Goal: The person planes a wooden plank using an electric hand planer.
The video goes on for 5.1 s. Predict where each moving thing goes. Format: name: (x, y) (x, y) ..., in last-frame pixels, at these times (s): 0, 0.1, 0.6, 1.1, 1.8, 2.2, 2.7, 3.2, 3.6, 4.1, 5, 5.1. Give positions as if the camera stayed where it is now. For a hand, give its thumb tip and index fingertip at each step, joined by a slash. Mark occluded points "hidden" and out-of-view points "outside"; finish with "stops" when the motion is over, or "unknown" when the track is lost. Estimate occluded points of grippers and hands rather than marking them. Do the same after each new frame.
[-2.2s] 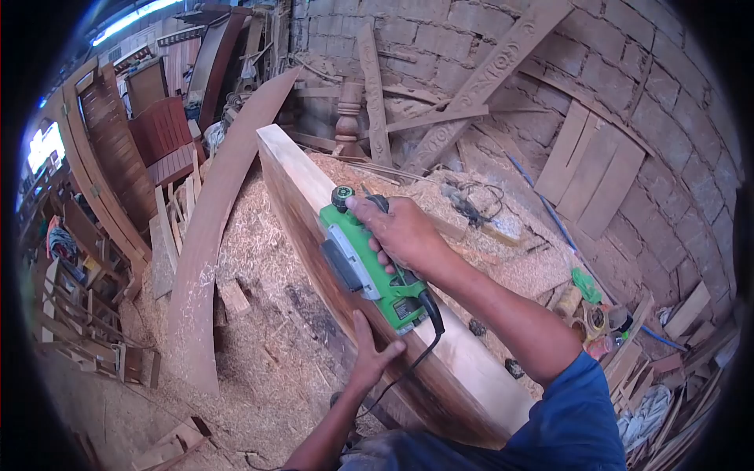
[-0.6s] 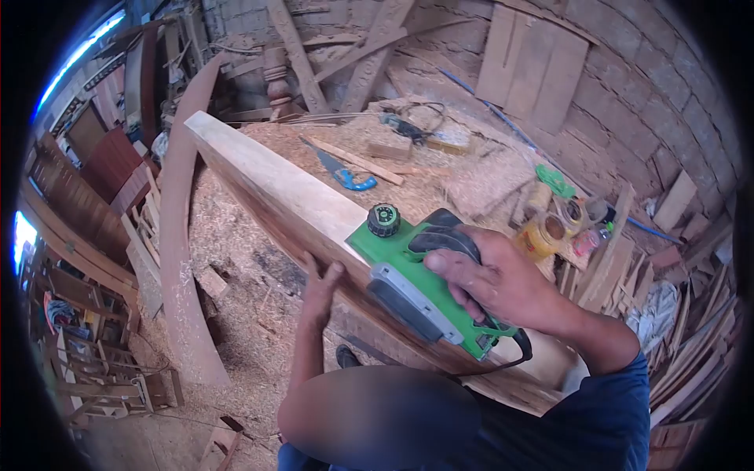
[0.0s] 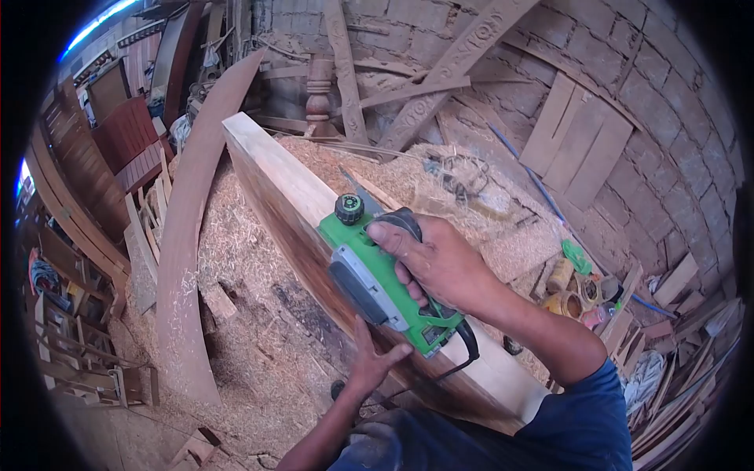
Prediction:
green electric hand planer: (389, 277) (368, 260) (300, 199) (265, 172) (565, 423) (513, 363) (372, 240) (290, 163) (347, 219) (566, 407) (331, 186) (308, 165)
left hand: (408, 348)/(360, 314) (402, 345)/(356, 315) (321, 333)/(294, 323) (300, 345)/(275, 338) (355, 290)/(334, 276) (358, 294)/(336, 283) (359, 298)/(337, 283) (325, 307)/(329, 296) (333, 310)/(326, 297) (367, 301)/(342, 290) (349, 310)/(344, 302) (336, 307)/(337, 301)
right hand: (369, 230)/(394, 255) (347, 208)/(374, 240) (275, 141)/(306, 178) (236, 112)/(254, 139) (601, 421)/(581, 416) (529, 339)/(507, 337) (355, 178)/(379, 224) (267, 100)/(283, 131) (316, 145)/(337, 180) (600, 408)/(580, 402) (309, 125)/(333, 165) (286, 109)/(305, 141)

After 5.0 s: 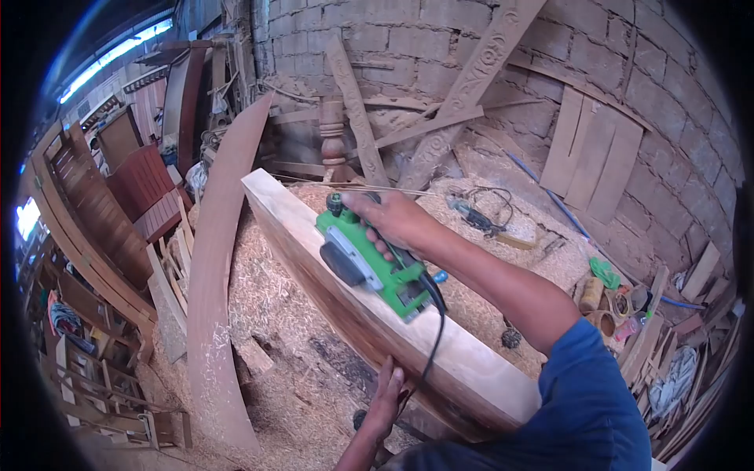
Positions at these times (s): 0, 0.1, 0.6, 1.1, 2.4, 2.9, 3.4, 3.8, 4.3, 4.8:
green electric hand planer: (372, 259) (344, 236) (385, 287) (572, 437) (297, 215) (267, 183) (261, 172) (311, 218) (577, 445) (547, 437)
left hand: (397, 370)/(388, 359) (383, 368)/(381, 358) (375, 342)/(361, 331) (390, 344)/(372, 331) (347, 338)/(348, 335) (310, 324)/(305, 320) (312, 348)/(302, 338) (351, 407)/(335, 400) (479, 433)/(453, 412) (471, 432)/(450, 410)
right hand: (343, 198)/(371, 236) (314, 178)/(337, 210) (355, 214)/(377, 248) (602, 425)/(588, 423) (272, 164)/(297, 191) (245, 137)/(261, 159) (238, 127)/(249, 144) (289, 162)/(312, 189) (610, 429)/(588, 420) (572, 417)/(551, 410)

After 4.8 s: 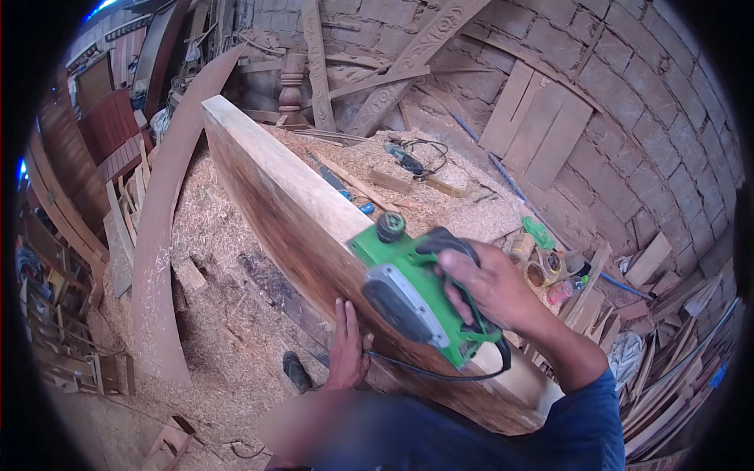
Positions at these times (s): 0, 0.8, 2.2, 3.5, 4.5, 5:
green electric hand planer: (422, 292) (249, 135) (212, 99) outside outside outside
left hand: (370, 334)/(347, 302) (275, 276)/(257, 257) (222, 219)/(206, 211) (412, 366)/(424, 335) (591, 440)/(608, 411) (607, 447)/(598, 431)
right hand: (441, 254)/(429, 268) (242, 93)/(260, 122) (203, 62)/(212, 79) outside outside outside

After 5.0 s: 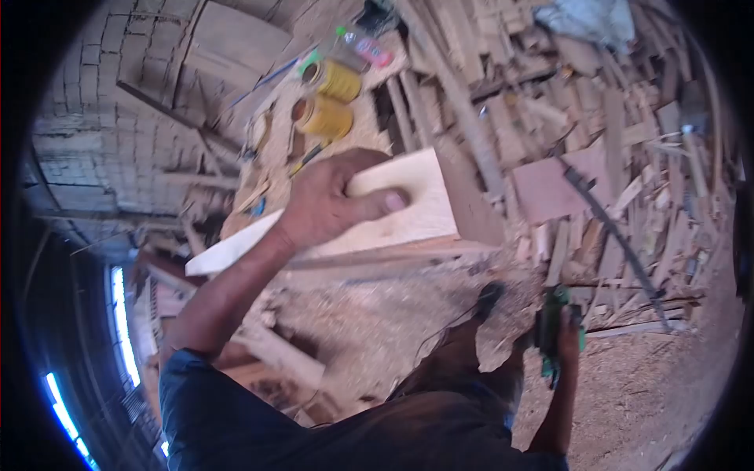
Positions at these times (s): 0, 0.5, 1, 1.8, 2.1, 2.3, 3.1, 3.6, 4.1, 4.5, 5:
green electric hand planer: (554, 333) (564, 321) (554, 325) (554, 332) (557, 330) (560, 331) (566, 313) (559, 297) (557, 301) (565, 307) (567, 293)
left hand: (400, 204)/(386, 176) (387, 195)/(361, 176) (370, 191)/(338, 170) (360, 209)/(334, 174) (363, 213)/(337, 170) (369, 206)/(338, 171) (282, 210)/(256, 207) (278, 225)/(275, 219) (277, 218)/(280, 213) (278, 212)/(282, 208) (290, 204)/(275, 197)
right hand: (564, 309)/(559, 314) (577, 300)/(569, 303) (565, 299)/(561, 312) (562, 306)/(563, 316) (563, 304)/(562, 312) (563, 306)/(564, 313) (589, 287)/(577, 290) (580, 271)/(572, 275) (575, 275)/(565, 285) (581, 281)/(573, 286) (592, 268)/(582, 270)

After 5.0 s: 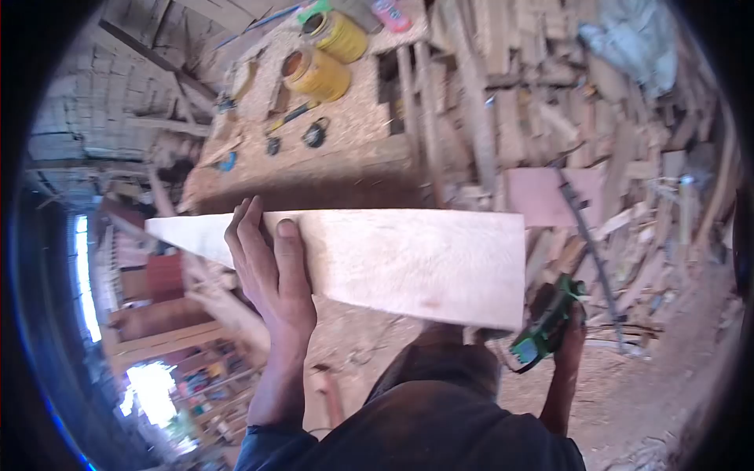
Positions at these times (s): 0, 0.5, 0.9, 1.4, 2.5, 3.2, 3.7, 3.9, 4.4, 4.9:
green electric hand planer: (547, 321) (590, 453) (456, 412) (455, 318) (170, 263) (151, 259) (177, 257) (168, 266) (161, 260) (155, 240)
left hand: (281, 225)/(258, 203) (275, 256)/(236, 212) (207, 211)/(188, 222) (186, 216)/(191, 222) (176, 231)/(182, 244) (212, 257)/(233, 247) (501, 392)/(523, 304) (473, 431)/(530, 415) (330, 327)/(331, 315) (277, 303)/(273, 292)

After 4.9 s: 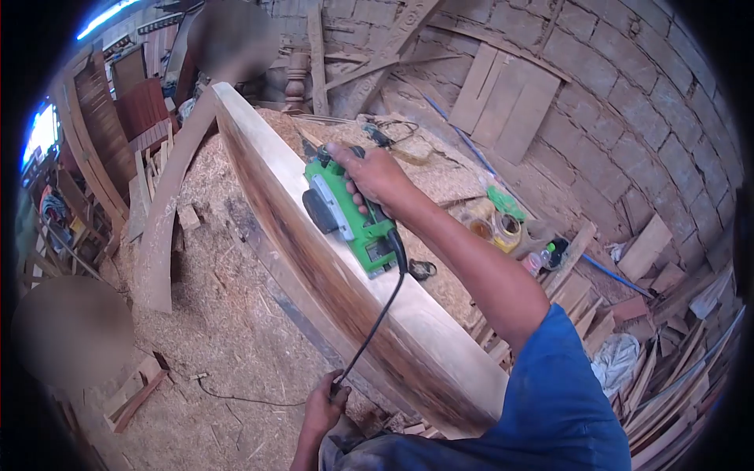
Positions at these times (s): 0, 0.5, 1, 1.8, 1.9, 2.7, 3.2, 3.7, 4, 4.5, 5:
green electric hand planer: (350, 212) (316, 183) (557, 422) (579, 439) (573, 430) (450, 316) (339, 201) (284, 147) (271, 129) (254, 107) (239, 89)
left hand: (348, 390)/(340, 373) (307, 368)/(300, 355) (436, 423)/(415, 394) (465, 467)/(472, 431) (454, 458)/(454, 426) (372, 404)/(349, 373) (294, 346)/(273, 316) (253, 308)/(236, 284) (239, 274)/(225, 253) (231, 231)/(220, 217) (223, 193)/(217, 180)
right hand: (329, 148)/(353, 185) (291, 118)/(311, 149) (573, 403)/(559, 408) (594, 444)/(586, 433) (590, 433)/(579, 425) (463, 282)/(456, 297) (327, 154)/(351, 193) (270, 106)/(291, 135) (258, 93)/(276, 117) (241, 76)/(255, 94) (231, 63)/(241, 77)

